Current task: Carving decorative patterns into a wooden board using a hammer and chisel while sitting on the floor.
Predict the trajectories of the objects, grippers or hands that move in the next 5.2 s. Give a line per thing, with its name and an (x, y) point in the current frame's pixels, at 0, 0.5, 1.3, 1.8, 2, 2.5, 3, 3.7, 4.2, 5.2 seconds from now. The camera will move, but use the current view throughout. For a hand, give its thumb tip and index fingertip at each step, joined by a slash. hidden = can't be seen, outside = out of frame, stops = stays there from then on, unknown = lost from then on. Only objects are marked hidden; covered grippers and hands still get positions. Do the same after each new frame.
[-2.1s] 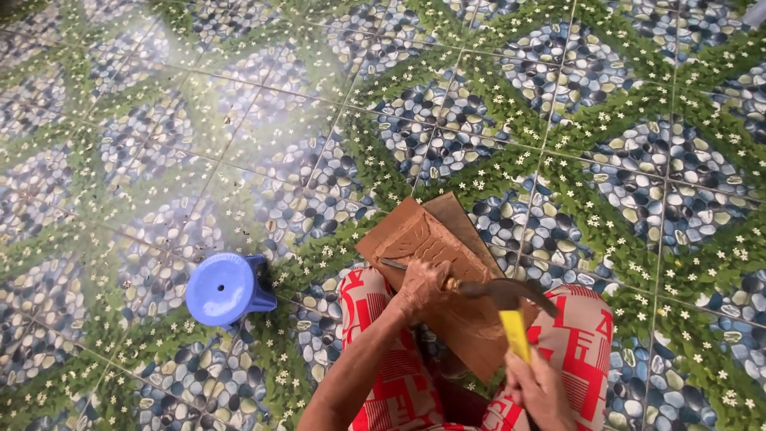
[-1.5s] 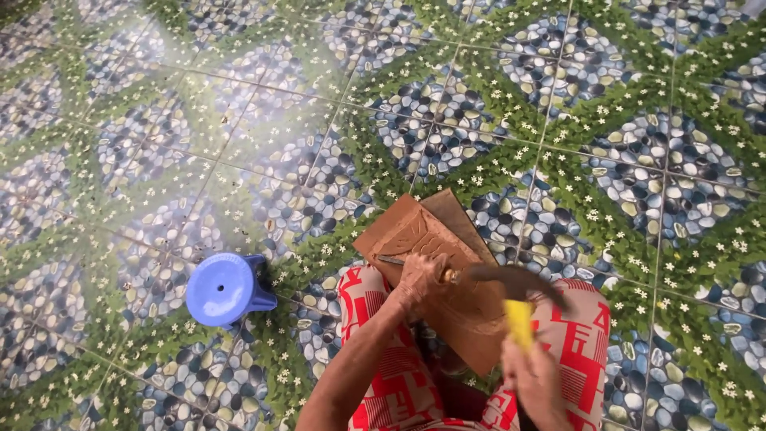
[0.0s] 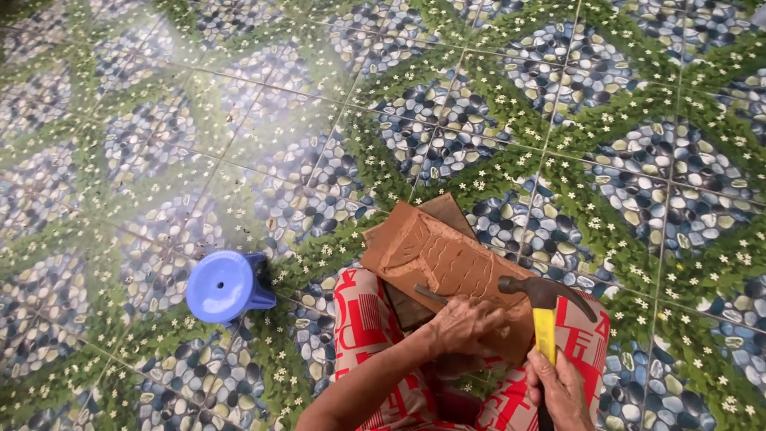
claw hammer with yellow and black handle: (545, 322) (525, 323) (553, 333) (572, 317) (571, 314) (563, 319) (548, 321) (555, 327) (582, 341) (535, 342)
chisel with wooden handle: (457, 306) (434, 286) (433, 277) (397, 275) (358, 260) (355, 256) (349, 268) (389, 283) (443, 315) (436, 309)
carved reddish-brown wooden board: (452, 278) (456, 280) (456, 280) (456, 280) (458, 281) (459, 283) (457, 290) (459, 299) stops
left hand: (493, 347)/(503, 314) (467, 284)/(459, 288) (474, 277)/(454, 280) (428, 270)/(426, 267) (375, 248)/(374, 241) (371, 243)/(371, 243) (373, 260)/(372, 257) (433, 278)/(415, 271) (476, 317)/(470, 311) (462, 296)/(460, 311)
right hand: (533, 350)/(531, 363) (520, 353)/(515, 360) (546, 365)/(541, 371) (559, 343)/(553, 353) (559, 340)/(555, 345) (552, 345)/(550, 350) (540, 346)/(537, 351) (546, 354)/(541, 359) (572, 370)/(564, 378) (534, 374)/(528, 381)

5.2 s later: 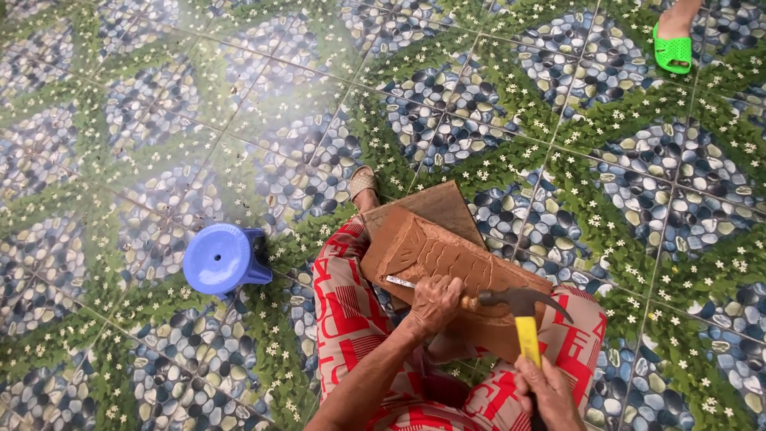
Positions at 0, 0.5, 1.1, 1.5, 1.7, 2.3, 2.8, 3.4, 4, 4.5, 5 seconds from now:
claw hammer with yellow and black handle: (527, 330) (549, 319) (529, 321) (537, 315) (544, 311) (527, 308) (552, 306) (562, 304) (538, 320) (527, 316) (549, 312)
left hand: (458, 281)/(454, 295) (459, 281)/(453, 286) (456, 277)/(454, 280) (456, 274)/(454, 277) (456, 272)/(454, 276) (457, 275)/(452, 273) (461, 273)/(451, 274) (460, 278)/(451, 276) (465, 284)/(455, 283) (458, 281)/(453, 280) (459, 277)/(452, 278)
right hand: (523, 361)/(516, 368) (539, 346)/(530, 354) (524, 350)/(520, 357) (529, 343)/(527, 350) (531, 339)/(524, 348) (523, 337)/(515, 339) (542, 332)/(535, 341) (540, 329)/(539, 341) (530, 345)/(524, 354) (521, 346)/(515, 354) (539, 339)/(533, 345)

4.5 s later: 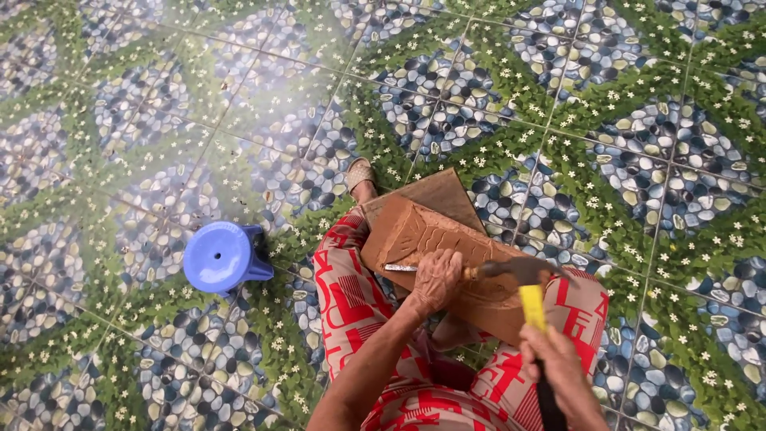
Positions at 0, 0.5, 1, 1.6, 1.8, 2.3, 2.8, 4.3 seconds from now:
claw hammer with yellow and black handle: (531, 299) (553, 294) (557, 288) (530, 311) (551, 304) (564, 298) (536, 300) (562, 296)
right hand: (527, 329)/(521, 337) (544, 321)/(538, 328) (546, 316)/(537, 318) (529, 340)/(520, 345) (542, 334)/(535, 339) (555, 327)/(544, 330) (531, 327)/(520, 337) (551, 325)/(546, 339)

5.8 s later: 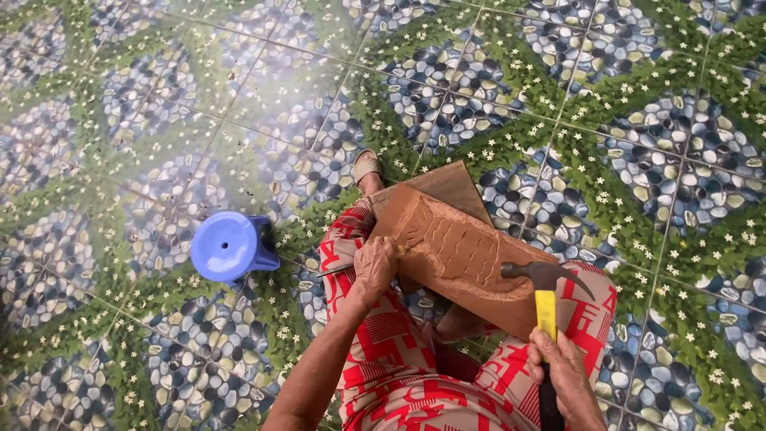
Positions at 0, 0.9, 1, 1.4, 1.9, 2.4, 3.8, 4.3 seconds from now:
claw hammer with yellow and black handle: (546, 305) (533, 303) (533, 303) (536, 303) (546, 302) (541, 302) (514, 303) (514, 300)
chisel with wooden handle: (365, 262) (369, 296) (370, 297) (401, 288) (440, 260) (452, 258) (425, 241) (423, 240)
left hand: (387, 248)/(387, 248) (396, 278)/(389, 250) (392, 281)/(388, 251) (426, 302)/(437, 269) (478, 266)/(463, 256) (503, 260)/(486, 248) (464, 228)/(453, 223) (458, 227)/(447, 219)
right hand: (537, 332)/(532, 338) (526, 329)/(521, 334) (527, 328)/(525, 336) (529, 328)/(525, 335) (538, 328)/(534, 333) (534, 327)/(529, 334) (511, 330)/(507, 333) (512, 328)/(510, 331)

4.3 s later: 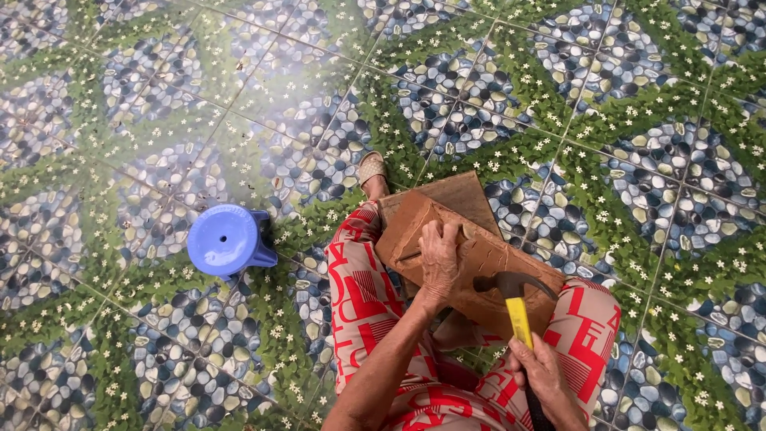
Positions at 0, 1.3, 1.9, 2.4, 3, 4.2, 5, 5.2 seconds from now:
claw hammer with yellow and black handle: (517, 312) (473, 224) (460, 216) (484, 223) (493, 229) (475, 206) (462, 195) (465, 207)
chisel with wooden handle: (433, 248) (415, 232) (404, 230) (408, 223) (405, 223) (410, 226) (406, 222) (404, 220)
left hand: (469, 237)/(458, 228) (422, 236)/(423, 225) (414, 235)/(402, 208) (421, 228)/(416, 217) (417, 229)/(404, 205) (420, 231)/(407, 207) (417, 230)/(398, 205) (415, 227)/(393, 202)
right hand: (513, 341)/(511, 344) (479, 258)/(480, 259) (469, 251)/(467, 242) (493, 261)/(491, 269) (490, 264)/(497, 281) (475, 243)/(475, 251) (463, 238)/(471, 225) (469, 236)/(477, 245)

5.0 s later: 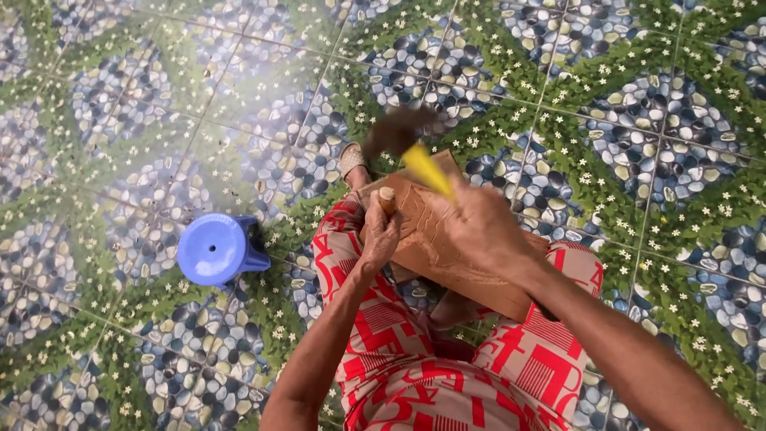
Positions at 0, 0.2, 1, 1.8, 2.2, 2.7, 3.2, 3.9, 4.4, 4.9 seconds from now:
claw hammer with yellow and black handle: (426, 169) (433, 181) (546, 256) (543, 245) (545, 243) (520, 255) (535, 252) (532, 257) (529, 259) (554, 267)
chisel with wooden handle: (387, 206) (384, 203) (432, 237) (433, 235) (432, 235) (429, 237) (425, 239) (426, 242) (424, 242) (417, 229)
left hand: (398, 212)/(377, 189) (395, 209)/(371, 187) (465, 238)/(453, 226) (458, 230)/(451, 225) (454, 228)/(451, 225) (460, 230)/(449, 226) (458, 233)/(448, 230) (459, 238)/(450, 232) (453, 239)/(446, 234) (449, 216)/(440, 211)
right hand: (432, 211)/(440, 197) (439, 208)/(451, 217) (541, 284)/(532, 289) (539, 270)/(531, 274) (537, 266)/(530, 269) (516, 279)/(511, 286) (531, 278)/(523, 280) (526, 281)/(519, 286) (524, 283)/(521, 292) (542, 291)/(539, 294)

